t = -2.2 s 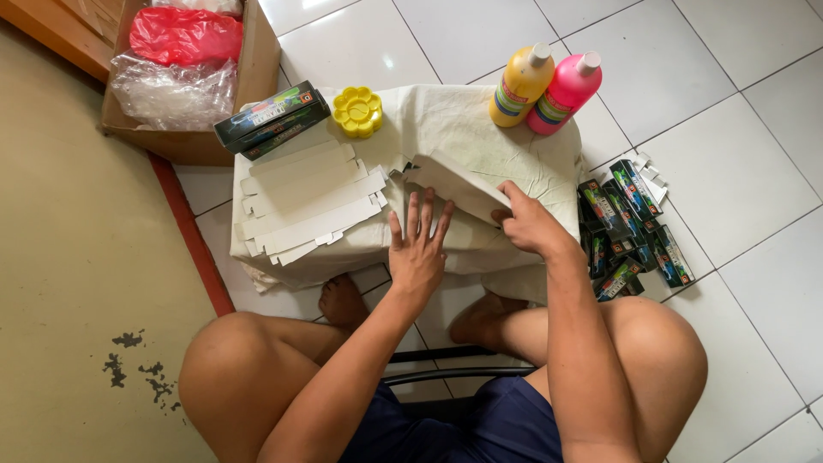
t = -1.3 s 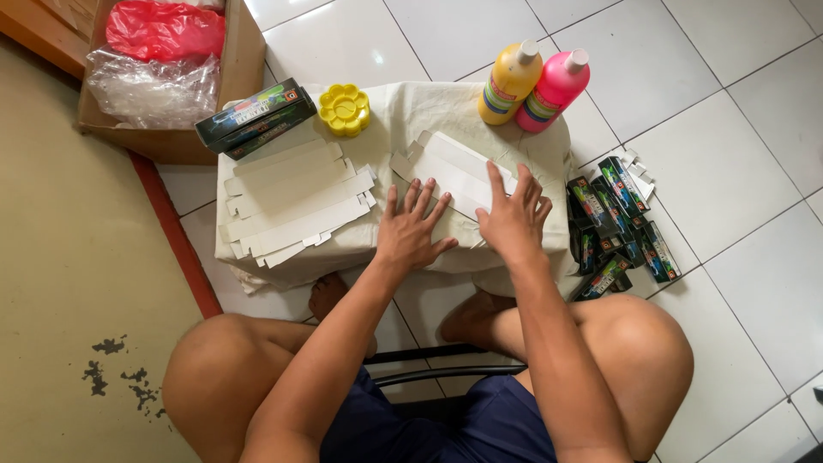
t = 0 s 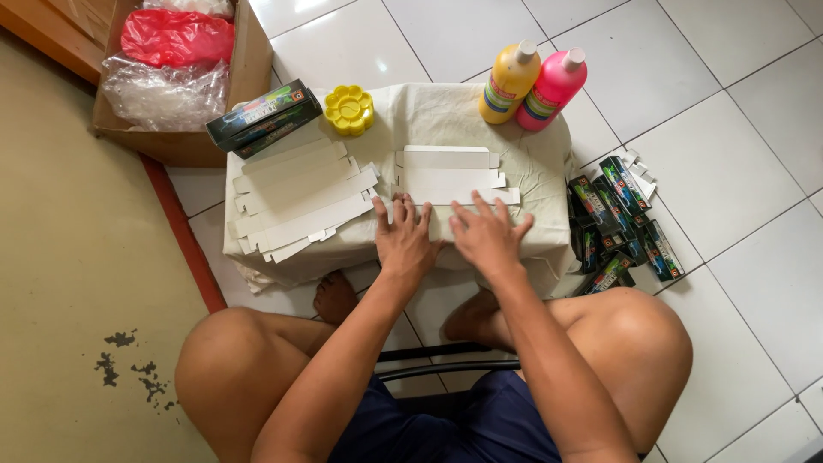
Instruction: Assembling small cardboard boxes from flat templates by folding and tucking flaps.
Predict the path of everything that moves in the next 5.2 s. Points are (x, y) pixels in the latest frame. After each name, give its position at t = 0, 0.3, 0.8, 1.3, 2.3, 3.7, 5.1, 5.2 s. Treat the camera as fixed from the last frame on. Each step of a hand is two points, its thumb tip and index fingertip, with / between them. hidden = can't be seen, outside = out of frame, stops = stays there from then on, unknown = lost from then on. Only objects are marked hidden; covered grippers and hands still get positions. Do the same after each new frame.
black printed cardboard box template with white inside: (450, 177) (450, 178) (450, 177) (448, 180) (437, 184) (473, 230) (442, 257) (434, 251)
left hand: (446, 239)/(426, 205) (443, 239)/(425, 206) (445, 237)/(426, 204) (447, 260)/(428, 208) (459, 212)/(435, 197) (430, 250)/(438, 258) (440, 238)/(430, 244) (437, 238)/(433, 244)
right hand: (457, 221)/(453, 206) (463, 219)/(461, 207) (483, 199)/(492, 186) (478, 191)/(510, 151) (464, 221)/(477, 215) (525, 210)/(549, 178) (453, 243)/(456, 230) (450, 243)/(451, 238)

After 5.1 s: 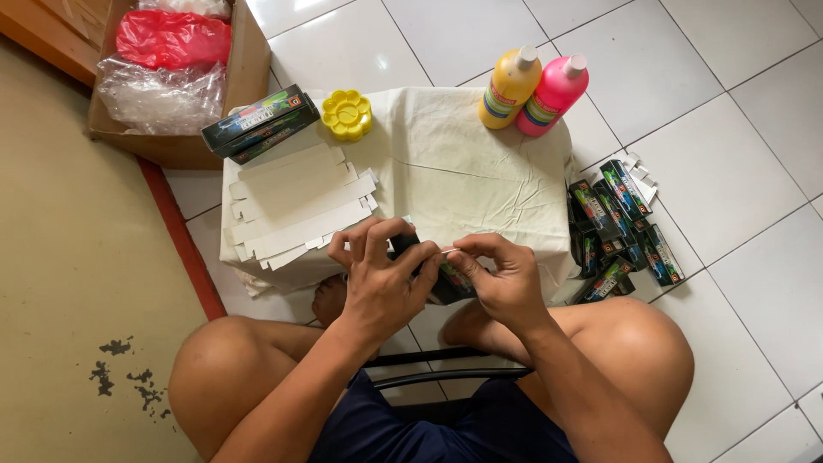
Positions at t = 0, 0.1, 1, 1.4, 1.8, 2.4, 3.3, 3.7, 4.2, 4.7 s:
black printed cardboard box template with white inside: (440, 270) (432, 264) (431, 243) (446, 235) (443, 245) (436, 254) (449, 248) (437, 258) (437, 261) (453, 220)
left hand: (438, 251)/(428, 257) (435, 251)/(431, 257) (357, 214)/(361, 212) (371, 215)/(375, 219) (369, 213)/(375, 216) (444, 254)/(444, 245) (419, 238)/(419, 236) (408, 231)/(410, 227) (421, 234)/(421, 230) (450, 221)/(447, 203)
right hand: (451, 255)/(455, 242) (448, 256)/(450, 250) (515, 217)/(521, 210) (533, 213)/(546, 214) (514, 213)/(520, 202) (450, 255)/(451, 250) (474, 240)/(502, 198) (467, 250)/(467, 250) (454, 252)/(455, 234) (464, 206)/(464, 204)

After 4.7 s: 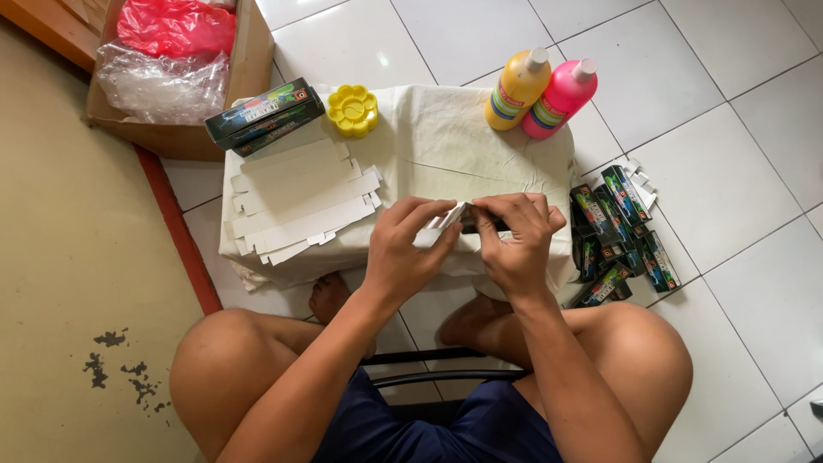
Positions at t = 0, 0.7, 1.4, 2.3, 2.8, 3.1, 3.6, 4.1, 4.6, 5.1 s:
black printed cardboard box template with white inside: (460, 220) (456, 218) (445, 265) (454, 252) (454, 251) (457, 239) (448, 245) (453, 249) stops
left hand: (457, 221)/(455, 202) (445, 201)/(447, 196) (429, 221)/(430, 215) (439, 234)/(445, 233) (441, 236)/(445, 238) (434, 234)/(437, 232) (433, 235)/(436, 233) (445, 241)/(449, 240) (445, 241)/(449, 243) (443, 237)/(441, 219)
right hand: (471, 206)/(471, 204) (468, 203)/(474, 191) (465, 243)/(466, 226) (459, 235)/(458, 237) (458, 237)/(457, 241) (467, 239)/(475, 213) (462, 245)/(460, 234) (456, 244)/(456, 242) (459, 242)/(460, 241) (465, 240)/(464, 231)

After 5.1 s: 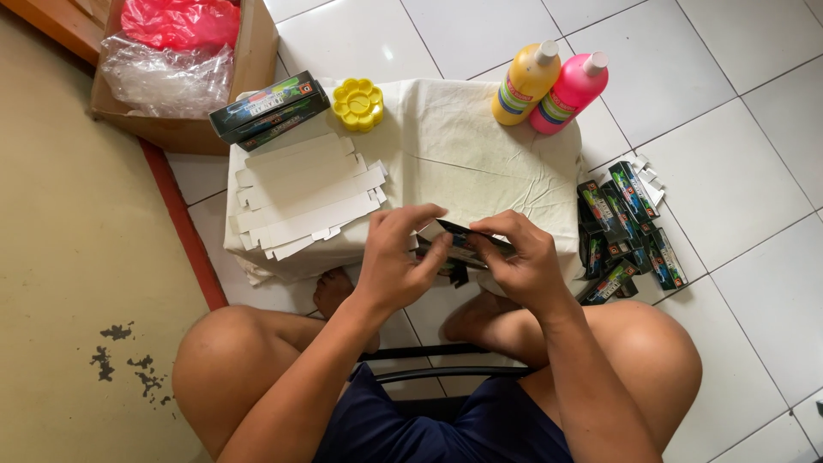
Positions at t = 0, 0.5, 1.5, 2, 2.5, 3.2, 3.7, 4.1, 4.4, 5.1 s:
black printed cardboard box template with white inside: (458, 248) (452, 250) (451, 245) (448, 218) (464, 253) (447, 275) (459, 277) (465, 244) (461, 245) (461, 269)
left hand: (449, 234)/(446, 216) (432, 229)/(450, 224) (436, 223)/(438, 217) (426, 218)/(431, 198) (444, 234)/(446, 221) (445, 236)/(454, 233) (456, 243)/(464, 233) (456, 246)/(464, 233) (456, 242)/(458, 240) (441, 235)/(445, 228)
right hand: (471, 237)/(470, 228) (467, 238)/(464, 231) (484, 230)/(489, 222) (498, 221)/(501, 219) (484, 233)/(497, 202) (459, 251)/(461, 243) (469, 244)/(470, 232) (468, 238)/(470, 234) (457, 243)/(464, 238) (471, 241)/(484, 213)

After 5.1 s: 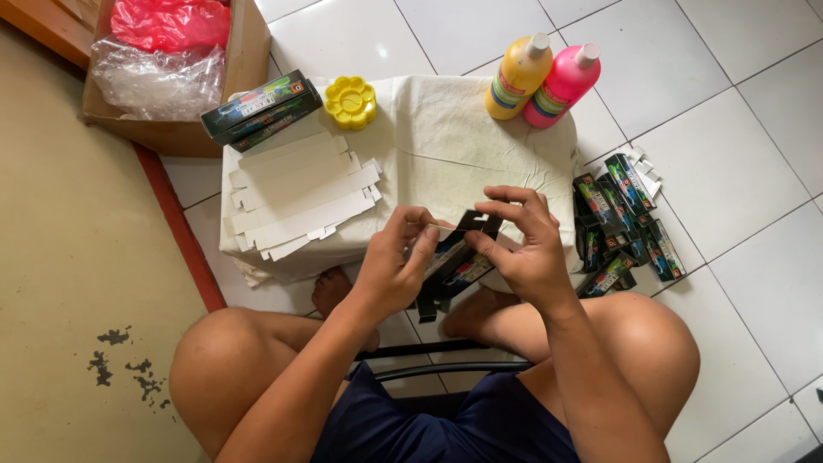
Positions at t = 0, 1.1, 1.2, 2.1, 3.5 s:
black printed cardboard box template with white inside: (457, 264) (455, 258) (458, 261) (438, 263) (448, 249)
left hand: (435, 230)/(439, 224) (452, 238)/(457, 231) (451, 241)/(459, 223) (432, 230)/(432, 219) (438, 224)/(417, 196)
right hand: (465, 236)/(478, 207) (459, 243)/(467, 241) (460, 246)/(472, 245) (470, 242)/(463, 230) (476, 235)/(478, 230)

